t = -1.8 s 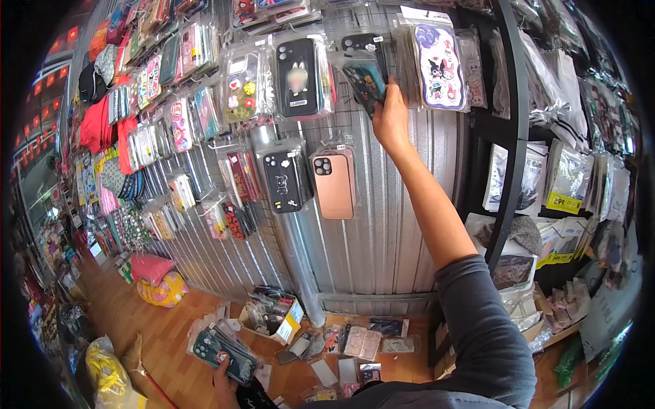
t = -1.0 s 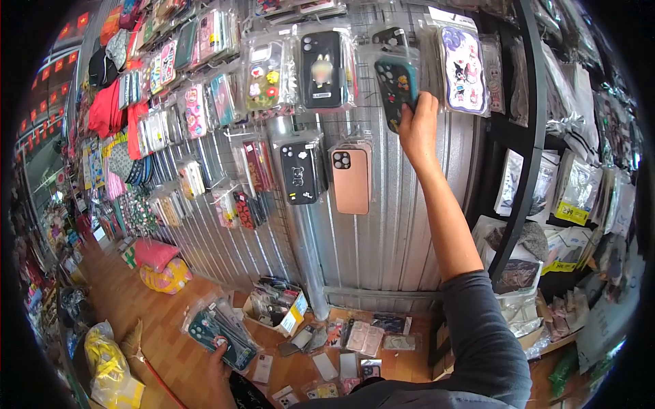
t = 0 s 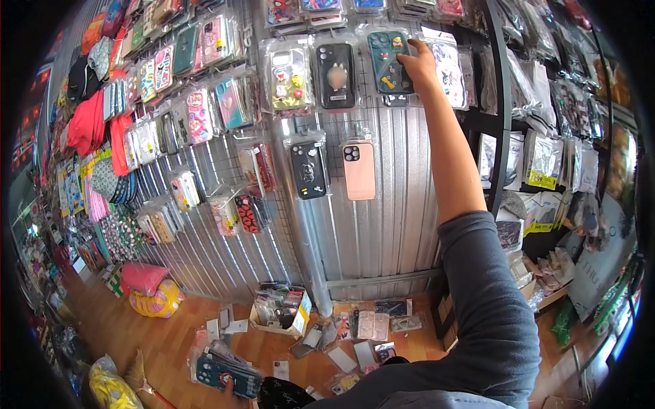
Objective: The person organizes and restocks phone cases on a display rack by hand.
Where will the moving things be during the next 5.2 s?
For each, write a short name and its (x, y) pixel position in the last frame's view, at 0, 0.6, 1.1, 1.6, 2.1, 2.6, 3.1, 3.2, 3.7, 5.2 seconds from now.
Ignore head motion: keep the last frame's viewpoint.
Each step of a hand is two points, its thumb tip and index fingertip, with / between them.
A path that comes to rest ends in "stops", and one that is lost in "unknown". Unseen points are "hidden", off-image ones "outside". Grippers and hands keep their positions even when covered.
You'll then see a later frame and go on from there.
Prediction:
dark green phone case with small charms: (391, 62) (397, 57) (393, 73) (390, 94) (390, 94) (390, 94) (390, 94) (390, 94) (390, 94) hidden
teal Doraemon phone case: (227, 377) (215, 396) (221, 389) (222, 319) (265, 284) (322, 223) (398, 60) (397, 57) (389, 63) (378, 98)
black phone case with bear outline: hidden hidden hidden hidden hidden (275, 263) (275, 295) (272, 297) (265, 302) (282, 256)
left hand: (228, 373)/(236, 371) (211, 397)/(224, 397) (222, 392)/(222, 385) (233, 317)/(227, 305) (280, 278)/(280, 271) (272, 265)/(275, 264) (269, 296)/(269, 288) (266, 298)/(267, 291) (260, 303)/(262, 295) (283, 261)/(288, 258)
right hand: (398, 55)/(409, 42) (402, 49)/(406, 39) (400, 65)/(408, 52) (346, 177)/(347, 173) (294, 286)/(302, 262) (348, 222)/(353, 212) (412, 65)/(422, 50) (410, 60)/(420, 47) (402, 63)/(410, 54) (309, 276)/(318, 270)

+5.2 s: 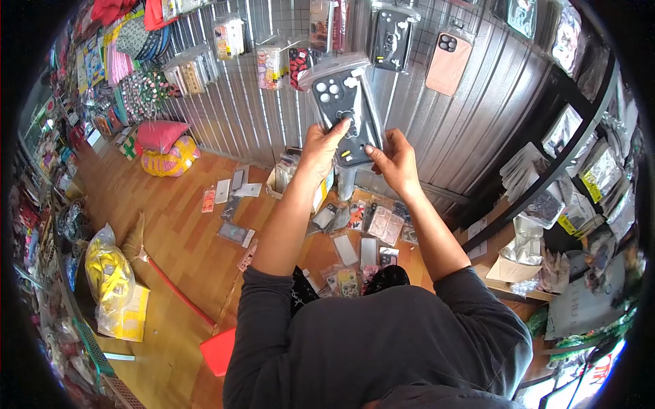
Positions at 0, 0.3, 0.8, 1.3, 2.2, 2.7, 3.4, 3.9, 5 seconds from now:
black phone case with bear outline: (346, 115) (367, 127) (476, 181) (474, 190) (508, 143) outside outside stops
pink and blue patterned phone case: hidden (332, 123) (248, 226) (282, 211) (302, 194) (298, 194) (274, 207) (265, 207) (251, 221)
left hand: (347, 120)/(351, 120) (321, 118)/(335, 123) (235, 232)/(245, 231) (268, 219)/(280, 221) (289, 198)/(292, 194) (288, 204)/(294, 207) (261, 212)/(269, 215) (252, 217)/(259, 222) (239, 229)/(250, 233)
right hand: (369, 148)/(379, 144) (401, 146)/(402, 143) (498, 195)/(494, 191) (487, 207)/(481, 204) (508, 180)/(511, 174) (555, 32)/(563, 26) (537, 18)/(542, 13) outside outside

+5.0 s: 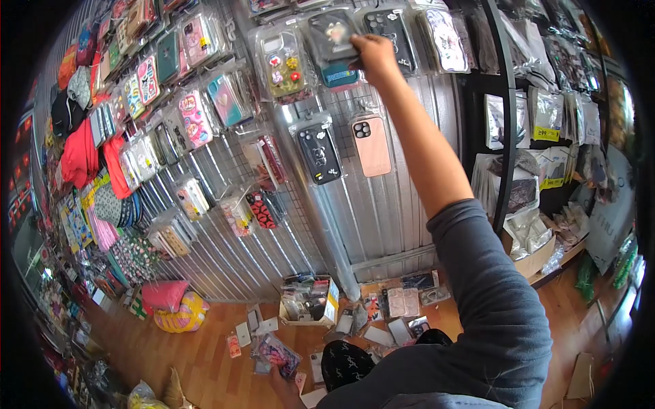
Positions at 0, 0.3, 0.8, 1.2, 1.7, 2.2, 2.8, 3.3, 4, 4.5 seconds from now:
pink and blue patterned phone case: (277, 355) (279, 354) (285, 347) (287, 352) (289, 350) (284, 354) (283, 368) (284, 353) stops
black phone case with bunny figure: (334, 36) (374, 9) (400, 2) (399, 6) (394, 38) (386, 43) (384, 49) stops
teal Doraemon phone case: (339, 72) (339, 72) (339, 72) (339, 72) (339, 72) (339, 72) (314, 54) (329, 25) (338, 17) (337, 49)
left hand: (270, 364)/(281, 365) (271, 362)/(282, 363) (277, 356)/(286, 358) (279, 361)/(288, 361) (281, 359)/(290, 361) (278, 363)/(287, 364) (276, 376)/(285, 376) (275, 363)/(287, 364) stops
right hand: (351, 36)/(349, 40) outside/(373, 1) outside (421, 9)/(418, 7) (412, 44)/(415, 40) (401, 58)/(407, 35) (353, 69)/(337, 56) (365, 12)/(359, 4) (366, 16)/(361, 11) (346, 77)/(345, 73)

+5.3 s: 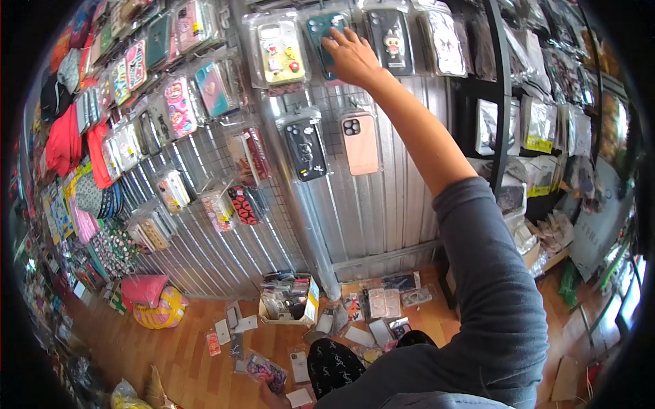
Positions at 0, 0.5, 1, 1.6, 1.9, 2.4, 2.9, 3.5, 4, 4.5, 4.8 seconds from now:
pink and blue patterned phone case: (266, 372) (274, 343) (272, 365) (277, 350) (274, 348) (275, 369) (301, 347) (363, 328) (379, 330) (396, 305) (400, 308)
left hand: (263, 377)/(270, 382) (266, 350)/(275, 353) (265, 367)/(274, 367) (271, 358)/(280, 359) (267, 357)/(277, 359) (270, 378)/(276, 376) (294, 355)/(303, 357) (366, 347)/(366, 344) (377, 344)/(378, 342) (397, 318)/(383, 300) (399, 321)/(395, 307)
right hand: (330, 65)/(326, 39) (411, 72)/(417, 53) (362, 53)/(366, 33) (366, 34)/(365, 20) (316, 42)/(312, 20) (334, 66)/(328, 45) (466, 300)/(471, 296) (447, 373)/(453, 368) (444, 373)/(450, 365) (438, 380)/(445, 373) (436, 381)/(445, 372)

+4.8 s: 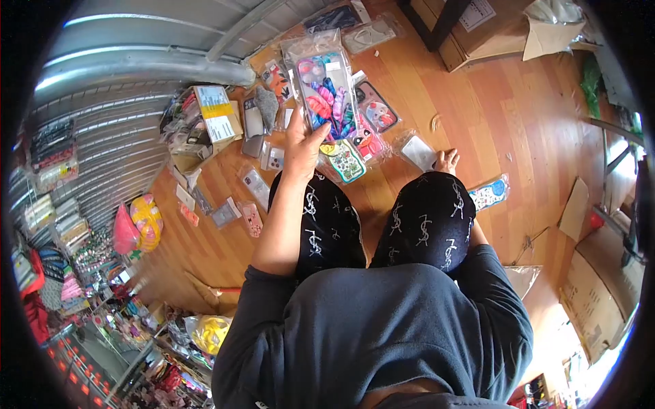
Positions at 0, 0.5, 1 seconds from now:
pale gray phone case in clear bag: (418, 152) (418, 152) (433, 154)
left hand: (333, 124)/(316, 94) (340, 124)/(329, 97) (338, 128)/(328, 103)
right hand: (431, 168)/(442, 153) (428, 172)/(442, 153) (441, 171)/(451, 164)

